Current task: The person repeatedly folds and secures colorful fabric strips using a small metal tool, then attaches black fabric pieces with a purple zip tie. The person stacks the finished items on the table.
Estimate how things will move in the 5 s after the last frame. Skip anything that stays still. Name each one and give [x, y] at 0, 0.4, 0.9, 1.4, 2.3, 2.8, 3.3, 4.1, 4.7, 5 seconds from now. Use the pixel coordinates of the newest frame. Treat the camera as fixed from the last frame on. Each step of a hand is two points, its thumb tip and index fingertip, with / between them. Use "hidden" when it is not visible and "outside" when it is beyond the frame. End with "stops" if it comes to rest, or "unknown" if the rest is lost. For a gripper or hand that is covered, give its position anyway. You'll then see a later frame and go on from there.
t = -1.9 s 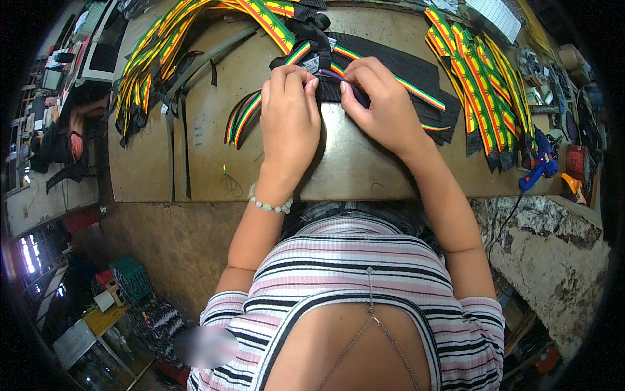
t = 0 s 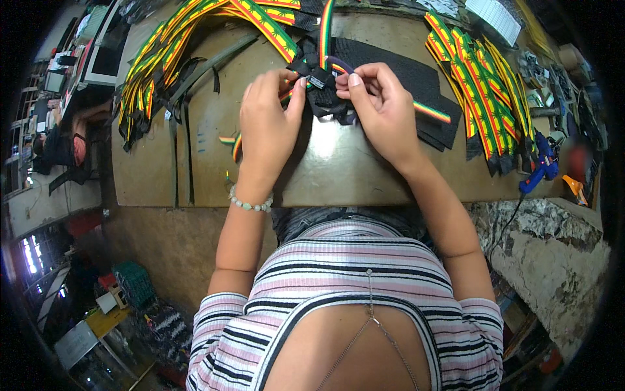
purple stick tool: [348, 69] [364, 63] [356, 73] [355, 74] [359, 75] [376, 74] [368, 63] [366, 65] [343, 67] [358, 63]
striped strap with black buckle: [320, 83] [328, 79] [328, 84] [333, 87] [318, 86] [197, 74] [167, 112] stops
striped strap with black buckle: [312, 53] [312, 53] [312, 53] [312, 53] [312, 53] [312, 53] [312, 53] [330, 56] [318, 59] [316, 61]
left hand: [298, 81]/[288, 79] [332, 67]/[321, 56] [321, 74]/[314, 69] [325, 76]/[316, 70] [316, 130]/[312, 125] [207, 68]/[213, 62] [159, 116]/[152, 101] [329, 47]/[319, 44] [309, 49]/[311, 53] [270, 42]/[284, 54]
right hand: [356, 75]/[355, 75] [362, 64]/[358, 68] [355, 71]/[354, 76] [350, 76]/[352, 77] [355, 72]/[351, 76] [374, 63]/[365, 67] [362, 64]/[361, 66] [364, 58]/[358, 62] [340, 69]/[345, 72] [351, 60]/[350, 65]

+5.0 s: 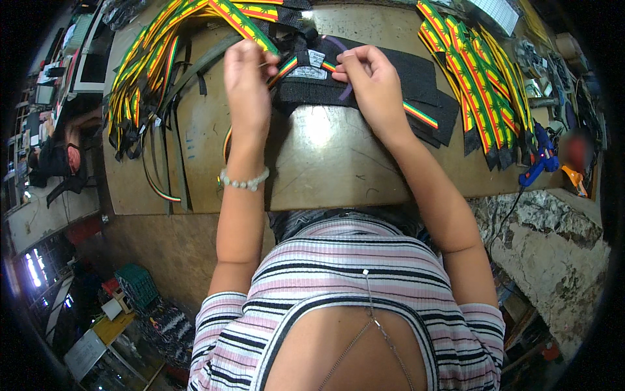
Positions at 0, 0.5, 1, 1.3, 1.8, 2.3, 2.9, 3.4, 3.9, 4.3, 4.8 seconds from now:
purple stick tool: [348, 57] [386, 70] [329, 60] [327, 62] [313, 85] [310, 87] [309, 88] [313, 84] [328, 65] [316, 90] [309, 87]
striped strap with black buckle: [303, 57] [306, 61] [300, 71] [302, 75] [297, 75] stops
left hand: [252, 41]/[267, 53] [302, 72]/[296, 52] [302, 83]/[294, 78] [293, 77]/[288, 80] [278, 80]/[282, 83] [277, 83]/[281, 86] [276, 82]/[278, 88] [276, 83]/[279, 89] [287, 84]/[282, 84] [280, 78]/[275, 80] [279, 80]/[279, 84]
right hand: [339, 55]/[339, 60] [392, 41]/[372, 45] [334, 56]/[326, 59] [323, 64]/[322, 67] [312, 90]/[319, 85] [314, 92]/[318, 88] [311, 97]/[319, 91] [312, 95]/[318, 88] [320, 64]/[318, 67] [318, 92]/[322, 92] [309, 95]/[318, 91]

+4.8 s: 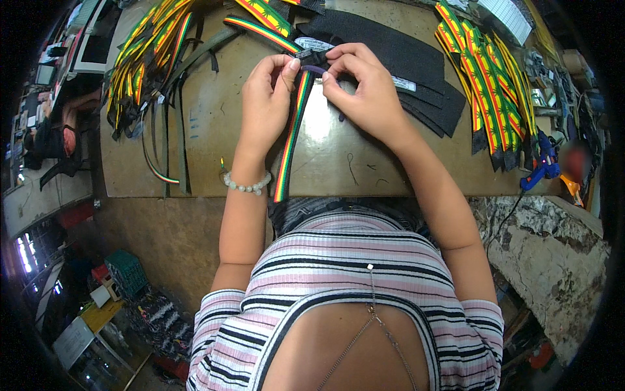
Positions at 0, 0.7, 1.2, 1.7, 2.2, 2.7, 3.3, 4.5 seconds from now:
purple stick tool: [325, 73] [379, 55] [419, 48] [426, 28] [391, 24] [400, 41] [332, 95] [329, 92]
striped strap with black buckle: [309, 57] [312, 58] [131, 83] [151, 99] stops
black elastic band with white label: [379, 45] [379, 45] [379, 45] [379, 45] [363, 63] [364, 87] stops
black elastic band with white label: hidden hidden hidden [362, 70] [359, 93] [364, 114] stops
stack of black elastic bands: [443, 113] [443, 113] [443, 113] [443, 113] [400, 126] [415, 144] [434, 152] [434, 152]
left hand: [295, 63]/[292, 68] [314, 87]/[293, 79] [123, 94]/[127, 96] unknown
right hand: [325, 81]/[333, 78] [383, 40]/[368, 42] [427, 41]/[409, 41] [424, 22]/[422, 26] [392, 27]/[396, 26] [399, 39]/[404, 43] [339, 93]/[345, 88] [328, 95]/[337, 92]

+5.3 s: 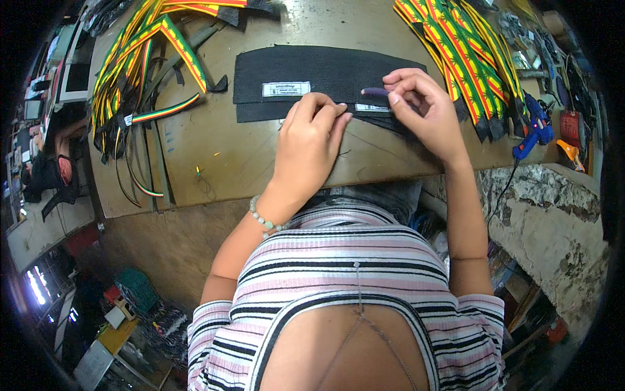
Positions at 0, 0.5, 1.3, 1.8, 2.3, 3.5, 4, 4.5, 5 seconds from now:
purple stick tool: [389, 94] [379, 105] [415, 80] [391, 110] [411, 77] [295, 85] [293, 88] [344, 52] [504, 93]
black elastic band with white label: [324, 74] [324, 74] [324, 74] [324, 74] [324, 74] [363, 101] [360, 103] [337, 98] [210, 76]
black elastic band with white label: [337, 104] [336, 105] [338, 105] [337, 109] [332, 84] stops
left hand: [350, 117]/[339, 109] [344, 114]/[338, 111] [377, 121]/[383, 108] [356, 119]/[352, 112] [285, 163]/[274, 159] [266, 100]/[260, 93] [259, 102]/[254, 101] [287, 134]/[296, 104] [143, 123]/[143, 109]
right hand: [389, 98]/[393, 97] [382, 111]/[390, 105] [415, 83]/[413, 83] [393, 116]/[402, 110] [410, 76]/[407, 77] [294, 88]/[302, 85] [291, 92]/[301, 90] [343, 52]/[338, 52] [507, 94]/[495, 83]

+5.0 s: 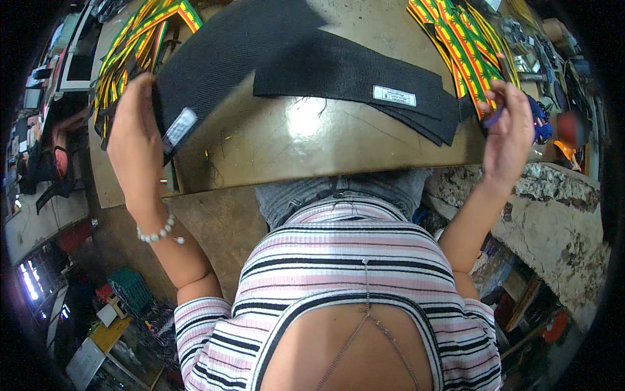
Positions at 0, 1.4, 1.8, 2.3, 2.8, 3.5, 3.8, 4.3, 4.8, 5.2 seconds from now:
purple stick tool: [508, 90] [343, 90] [335, 100] [333, 99] [353, 75] [393, 107] [395, 102] [389, 96] [402, 83] [441, 82]
black elastic band with white label: [225, 61] [190, 88] stops
left hand: [153, 101]/[154, 87] [301, 109]/[293, 105] [303, 107]/[296, 109] [303, 108]/[296, 109] [281, 111]/[278, 122] [357, 108]/[354, 101] [354, 95]/[347, 90] [355, 84]/[348, 78] [235, 156]/[234, 132] [277, 75]/[288, 64]
right hand: [511, 91]/[500, 81] [348, 98]/[354, 93] [340, 105]/[348, 98] [338, 105]/[346, 99] [352, 77]/[353, 76] [394, 114]/[404, 111] [393, 108]/[402, 106] [389, 99]/[396, 99] [402, 85]/[401, 86] [443, 82]/[441, 81]

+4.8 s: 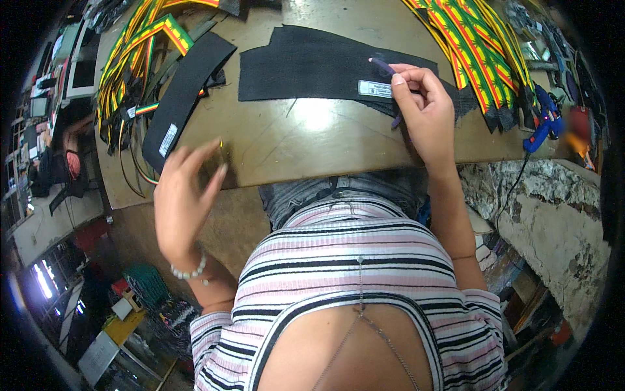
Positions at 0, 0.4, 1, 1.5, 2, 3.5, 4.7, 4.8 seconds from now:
purple stick tool: [394, 75] [435, 72] [330, 79] [321, 81] [360, 64] [400, 89] [404, 83] [402, 82]
black elastic band with white label: [337, 74] [347, 65] [374, 110] [371, 110] [360, 107] [348, 111] [338, 109] [338, 109]
left hand: [225, 160]/[223, 137] [259, 78]/[268, 66] [280, 95]/[279, 78] [281, 99]/[277, 78] [278, 95]/[277, 79] [364, 86]/[358, 80] [272, 182]/[258, 170] [279, 160]/[265, 139]
right hand: [394, 77]/[394, 79] [437, 73]/[436, 72] [325, 83]/[334, 83] [323, 87]/[334, 86] [360, 73]/[364, 70] [395, 92]/[402, 95] [401, 86]/[404, 89] [399, 87]/[402, 89]

